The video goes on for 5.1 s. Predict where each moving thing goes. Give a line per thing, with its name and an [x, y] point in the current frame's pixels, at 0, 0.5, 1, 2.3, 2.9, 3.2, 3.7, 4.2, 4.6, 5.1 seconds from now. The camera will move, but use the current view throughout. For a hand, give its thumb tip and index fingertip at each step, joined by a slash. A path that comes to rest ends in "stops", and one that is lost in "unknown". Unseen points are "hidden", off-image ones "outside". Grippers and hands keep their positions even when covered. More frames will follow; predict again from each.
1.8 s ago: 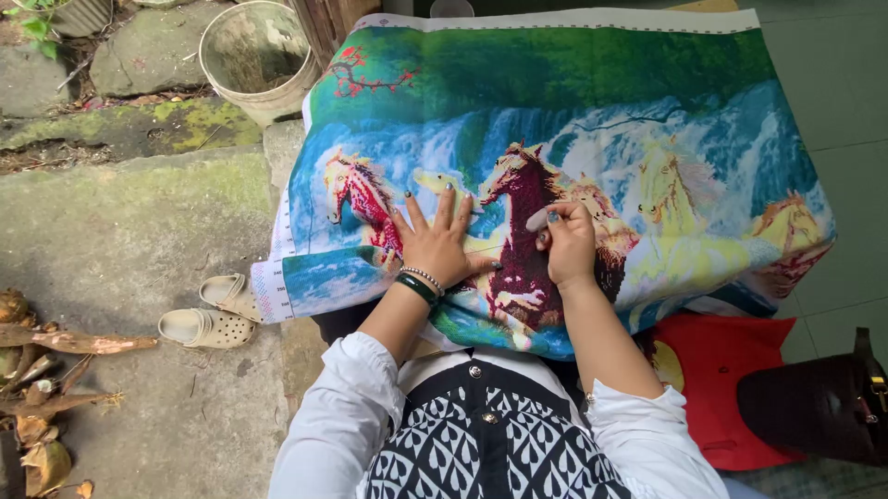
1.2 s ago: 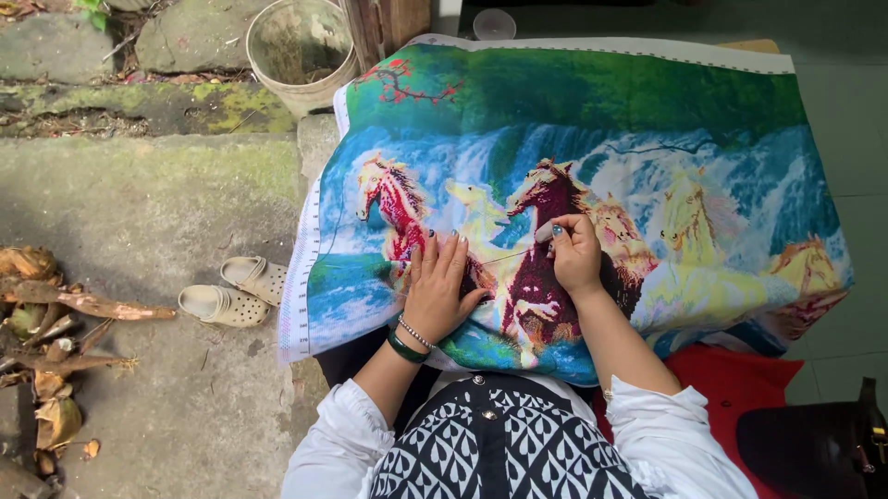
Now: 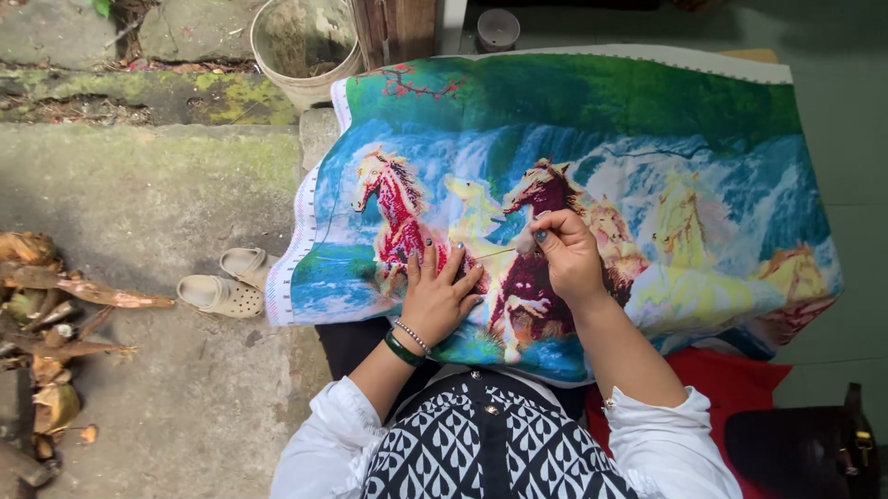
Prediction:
sewing needle with dark thread: [530, 236] [489, 251] [478, 276] [481, 285] stops
left hand: [481, 298]/[481, 269] [392, 372]/[365, 384] [433, 299]/[410, 280] [478, 279]/[469, 272] [477, 281]/[469, 270] [479, 283]/[472, 272] [481, 281]/[472, 272] [486, 278]/[478, 275] stops
right hand: [534, 228]/[532, 230] [495, 253]/[490, 249] [484, 273]/[481, 272] [490, 289]/[485, 281] [489, 286]/[484, 281] [489, 287]/[485, 281] [487, 286]/[483, 280] stops

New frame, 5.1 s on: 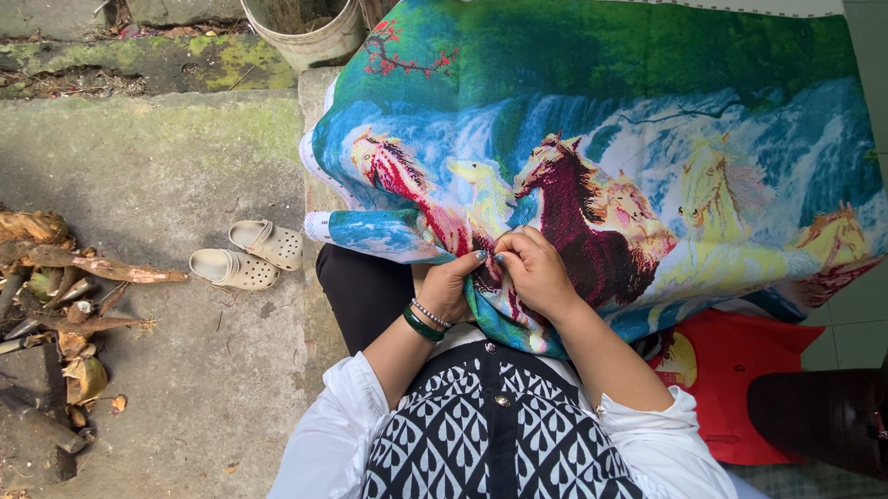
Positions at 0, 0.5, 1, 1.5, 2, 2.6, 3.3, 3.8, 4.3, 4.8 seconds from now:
sewing needle with dark thread: [493, 255] [487, 251] [605, 235] [491, 256] [491, 254] [492, 253] [479, 254] [572, 254] [487, 258] [493, 253]
left hand: [499, 253]/[490, 244] [499, 259]/[491, 249] [487, 249]/[481, 242] [491, 253]/[484, 246] [492, 253]/[484, 243] [493, 252]/[485, 244] [491, 261]/[483, 248] [480, 241]/[476, 239] [490, 251]/[484, 246] [492, 251]/[485, 244]
right hand: [497, 252]/[495, 250] [503, 244]/[482, 244] [629, 217]/[637, 222] [503, 264]/[495, 256] [503, 260]/[497, 254] [507, 253]/[496, 250] [491, 249]/[479, 254] [583, 240]/[588, 246] [499, 265]/[491, 262] [503, 257]/[497, 252]

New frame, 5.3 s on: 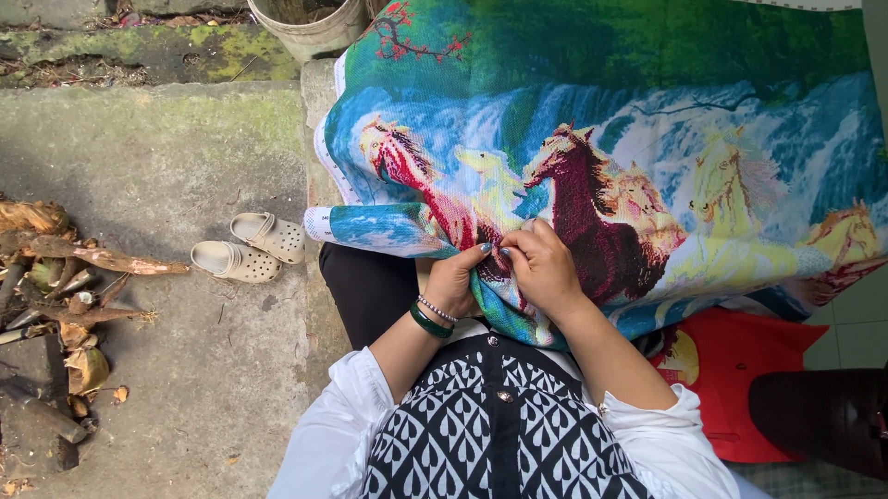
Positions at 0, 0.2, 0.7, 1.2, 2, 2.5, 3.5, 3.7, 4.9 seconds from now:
sewing needle with dark thread: [498, 248] [498, 248] [503, 249] [477, 253] [520, 251] [497, 248] [497, 251] [497, 250] [500, 265]
right hand: [509, 246]/[505, 244] [508, 245]/[503, 246] [511, 247]/[509, 235] [482, 254]/[473, 259] [542, 255]/[522, 257] [506, 253]/[502, 247] [505, 247]/[502, 245] [508, 246]/[509, 241] [517, 269]/[499, 264]

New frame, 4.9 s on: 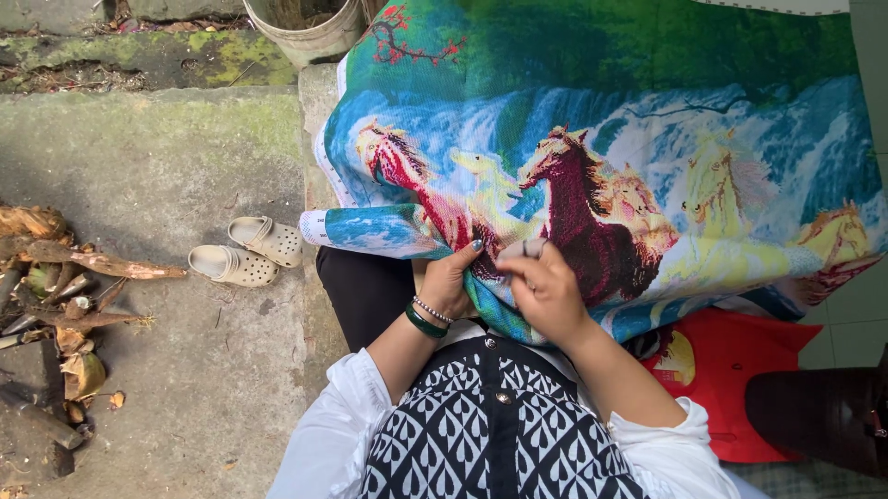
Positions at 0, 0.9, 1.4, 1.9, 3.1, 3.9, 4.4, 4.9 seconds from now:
sewing needle with dark thread: [497, 265] [494, 247] [494, 249] [488, 259] [487, 239] [479, 291] [493, 250] [493, 249]
right hand: [514, 269]/[496, 264] [508, 251]/[498, 249] [506, 245]/[499, 243] [469, 273]/[496, 266] [504, 245]/[489, 232] [492, 301]/[473, 303] [508, 254]/[498, 248] [507, 252]/[499, 249]

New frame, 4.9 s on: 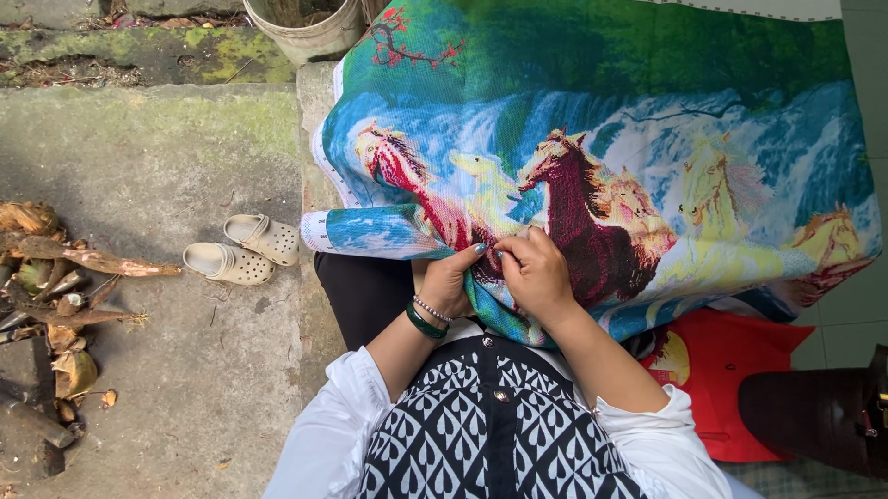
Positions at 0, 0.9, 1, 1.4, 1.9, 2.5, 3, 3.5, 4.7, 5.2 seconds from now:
sewing needle with dark thread: [491, 248] [492, 241] [479, 247] [439, 320] [493, 246] [493, 246] [495, 247] [494, 247] [551, 219] [496, 247]
right hand: [505, 251]/[498, 248] [513, 240]/[494, 232] [488, 242]/[478, 243] [450, 326]/[436, 323] [511, 253]/[498, 248] [505, 253]/[497, 245] [507, 248]/[498, 246] [503, 245]/[500, 234] [567, 207]/[563, 211] [505, 252]/[499, 246]

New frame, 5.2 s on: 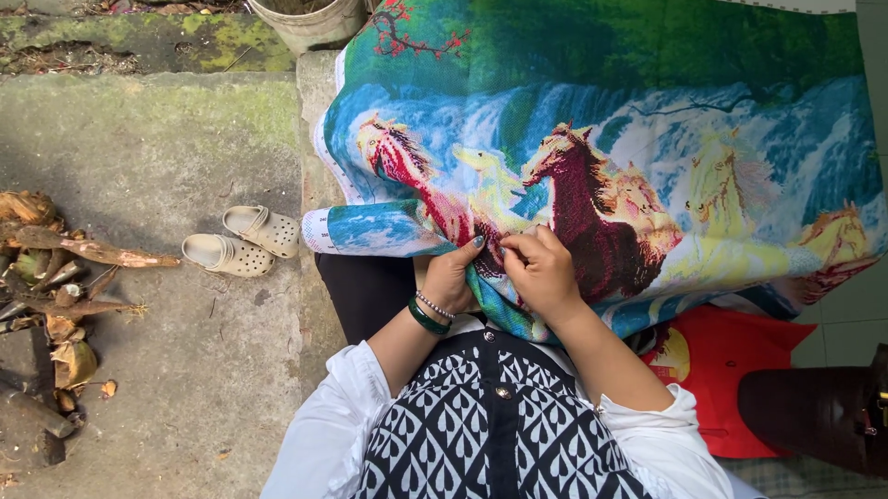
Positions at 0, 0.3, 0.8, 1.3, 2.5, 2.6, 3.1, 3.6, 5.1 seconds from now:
sewing needle with dark thread: [499, 243] [498, 243] [497, 241] [500, 241] [564, 204] [578, 200] [499, 240] stops
right hand: [509, 248]/[503, 242] [507, 246]/[502, 241] [509, 240]/[502, 238] [505, 237]/[503, 233] [584, 191]/[588, 193] [600, 187]/[605, 188] [511, 246]/[501, 239] stops

